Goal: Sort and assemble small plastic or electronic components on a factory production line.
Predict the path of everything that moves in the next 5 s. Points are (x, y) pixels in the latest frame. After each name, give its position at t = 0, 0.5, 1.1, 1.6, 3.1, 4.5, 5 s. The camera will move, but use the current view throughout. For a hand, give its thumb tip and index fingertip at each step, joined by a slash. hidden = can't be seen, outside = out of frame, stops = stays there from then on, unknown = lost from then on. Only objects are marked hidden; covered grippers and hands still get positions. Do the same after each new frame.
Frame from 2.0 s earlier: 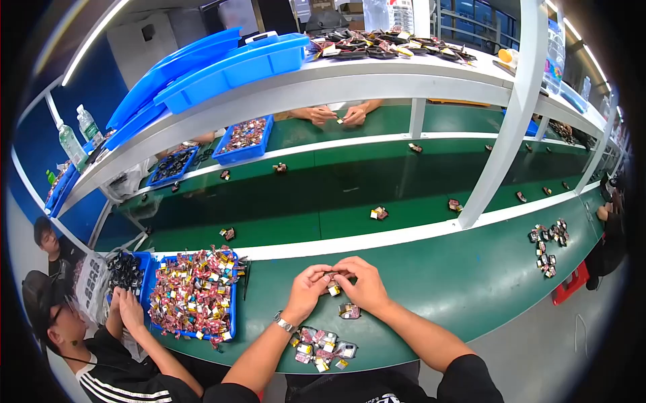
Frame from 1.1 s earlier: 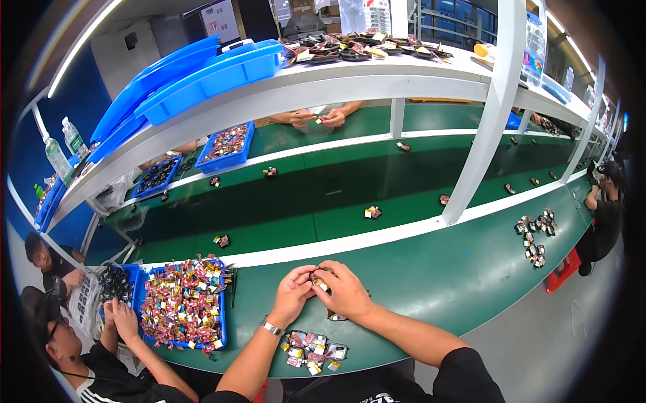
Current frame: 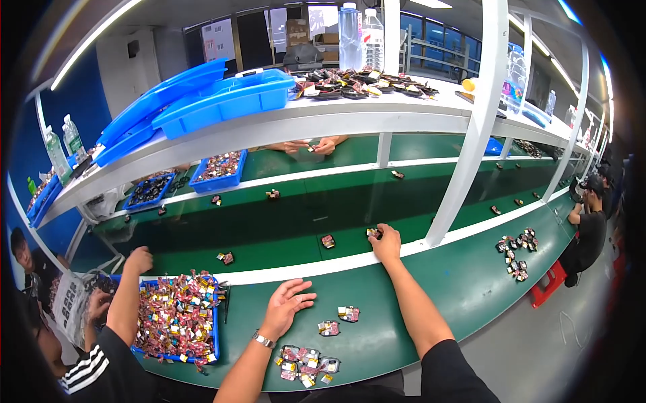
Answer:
black casing with pink circuit board: (373, 233) (294, 304) (293, 289) (301, 293) (304, 291) (307, 296) (306, 296)
left hand: (300, 297)/(301, 281) (301, 297)/(314, 293) (301, 296)/(304, 287) stops
right hand: (370, 240)/(378, 226) (321, 308)/(304, 284) (313, 300)/(308, 295) (311, 304)/(309, 300) (308, 303)/(302, 295) (307, 298)/(307, 291) (309, 295)/(308, 290)

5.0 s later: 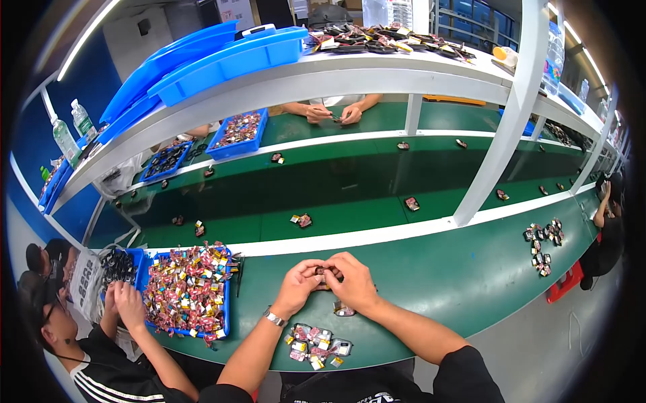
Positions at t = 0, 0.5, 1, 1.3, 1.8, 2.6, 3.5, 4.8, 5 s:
black casing with pink circuit board: (325, 273) (365, 204) (382, 207) stops
black casing with pink circuit board: (302, 220) (302, 220) (312, 238) (320, 284) (320, 273) stops
left hand: (321, 277)/(324, 262) (316, 268)/(319, 259) (302, 258)/(307, 254) (319, 270)/(331, 270) (317, 273)/(324, 262) (317, 277)/(325, 267) (314, 273)/(321, 266) stops
right hand: (328, 271)/(328, 265) (357, 203)/(365, 198) (328, 245)/(328, 220) (341, 286)/(325, 259) (331, 286)/(325, 276) (327, 285)/(326, 281) (322, 282)/(320, 275) (324, 278)/(323, 270) (324, 276)/(324, 268)

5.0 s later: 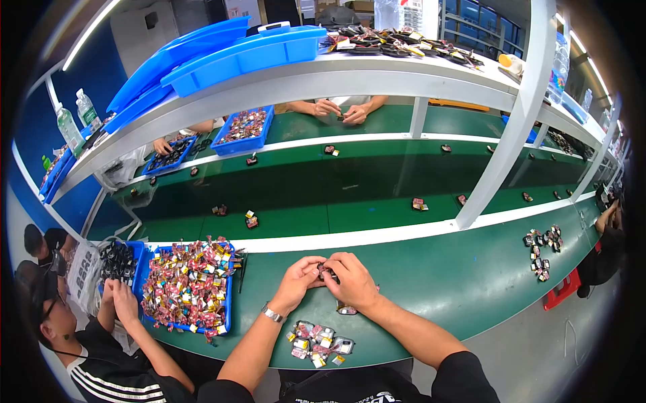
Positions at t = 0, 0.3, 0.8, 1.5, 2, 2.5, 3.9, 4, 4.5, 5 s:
black casing with pink circuit board: (251, 220) (251, 220) (251, 220) (251, 220) (287, 241) (326, 272) stops
left hand: (318, 270)/(325, 260) (321, 270)/(326, 263) (323, 274)/(328, 262) (295, 254)/(294, 249) (288, 247)/(295, 246) (322, 271)/(328, 258) (324, 275)/(329, 263) (323, 275)/(328, 264) (319, 272)/(326, 263) (317, 271)/(322, 262)
right hand: (327, 274)/(328, 266) (328, 274)/(328, 266) (332, 270)/(333, 262) (288, 225)/(300, 208) (309, 248)/(302, 222) (331, 272)/(332, 260) (333, 281)/(331, 278) (332, 281)/(330, 277) (328, 280)/(327, 273) (328, 279)/(324, 271)

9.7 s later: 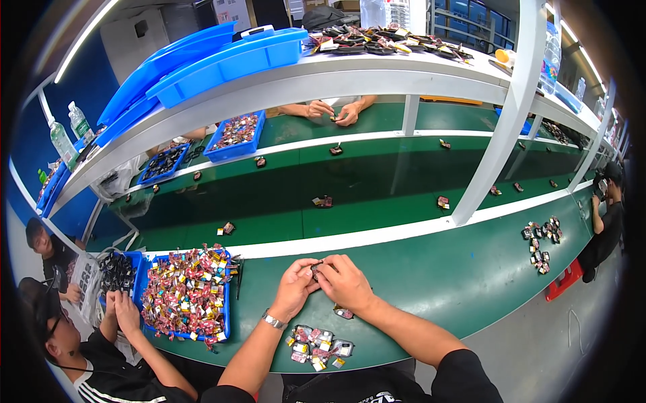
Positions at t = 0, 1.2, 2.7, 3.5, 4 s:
black casing with pink circuit board: (318, 271) (324, 274) (319, 275) (372, 187) (488, 60)
left hand: (310, 270)/(316, 262) (315, 274)/(317, 260) (315, 275)/(319, 265) (314, 271)/(315, 258) (322, 274)/(327, 270)
right hand: (321, 276)/(322, 270) (324, 274)/(325, 266) (324, 279)/(323, 271) (391, 178)/(391, 171) (489, 53)/(491, 56)

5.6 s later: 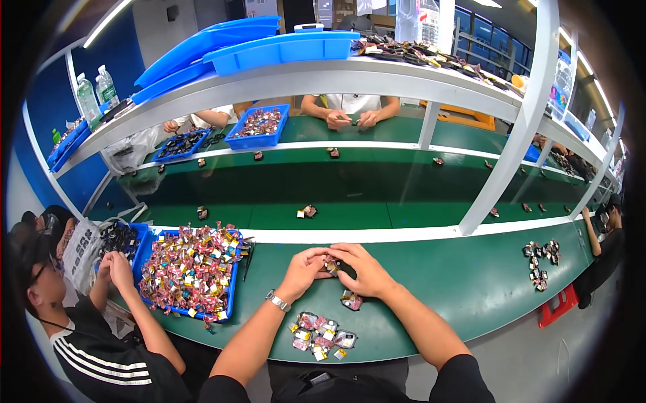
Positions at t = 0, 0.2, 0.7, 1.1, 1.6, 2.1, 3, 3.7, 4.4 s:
right hand: (339, 274)/(331, 252) (337, 273)/(333, 262) (337, 270)/(337, 265) (336, 272)/(335, 266) (334, 270)/(332, 262) stops

